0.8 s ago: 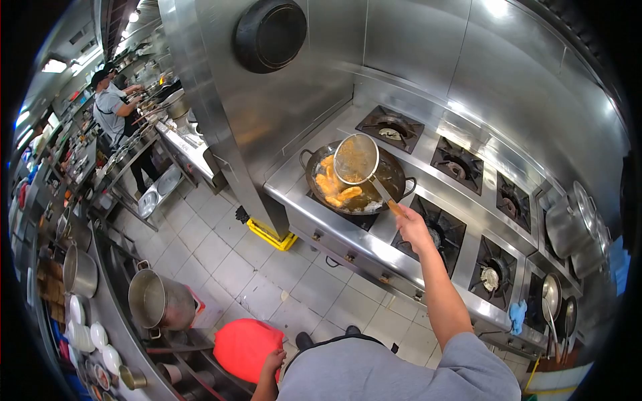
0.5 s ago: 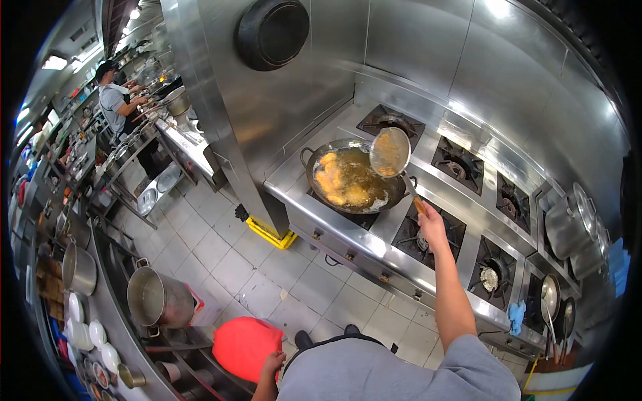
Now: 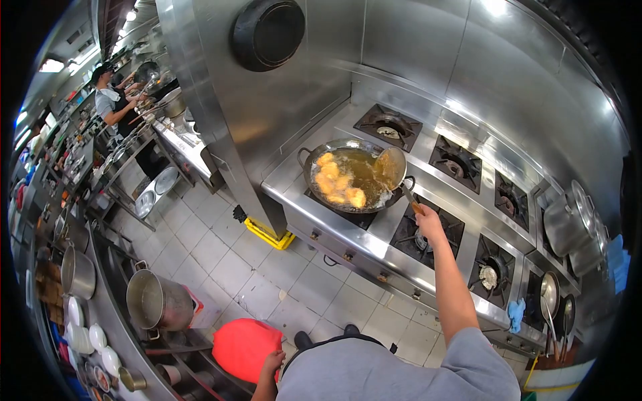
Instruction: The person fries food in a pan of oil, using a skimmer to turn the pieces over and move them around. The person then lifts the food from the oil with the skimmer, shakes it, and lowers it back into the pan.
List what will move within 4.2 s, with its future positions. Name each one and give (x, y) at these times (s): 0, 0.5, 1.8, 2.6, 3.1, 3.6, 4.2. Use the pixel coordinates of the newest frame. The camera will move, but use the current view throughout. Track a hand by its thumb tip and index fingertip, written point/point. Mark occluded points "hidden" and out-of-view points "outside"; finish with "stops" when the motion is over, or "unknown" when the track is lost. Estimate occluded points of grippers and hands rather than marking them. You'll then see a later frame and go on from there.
mesh skimmer with wooden handle: (390, 168) (366, 170) (369, 161) (339, 158) (346, 163) (351, 150) (402, 158)
right hand: (419, 212)/(418, 202) (398, 213)/(394, 205) (394, 202)/(393, 193) (383, 209)/(383, 195) (391, 220)/(391, 206) (392, 213)/(392, 201) (429, 213)/(432, 202)

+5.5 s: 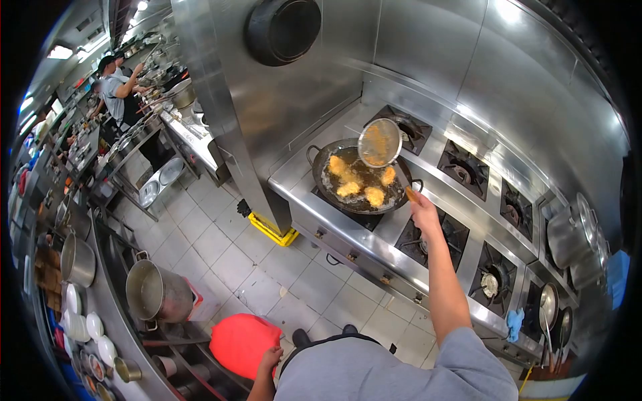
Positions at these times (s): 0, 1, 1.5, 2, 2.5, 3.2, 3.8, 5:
mesh skimmer with wooden handle: (380, 143) (383, 172) (403, 154) (388, 168) (393, 156) (359, 160) (352, 154) (384, 156)
right hand: (412, 202)/(414, 192) (416, 223)/(416, 210) (429, 214)/(430, 203) (432, 231)/(431, 218) (420, 211)/(421, 200) (387, 202)/(385, 192) (390, 204)/(389, 193) (403, 196)/(403, 188)

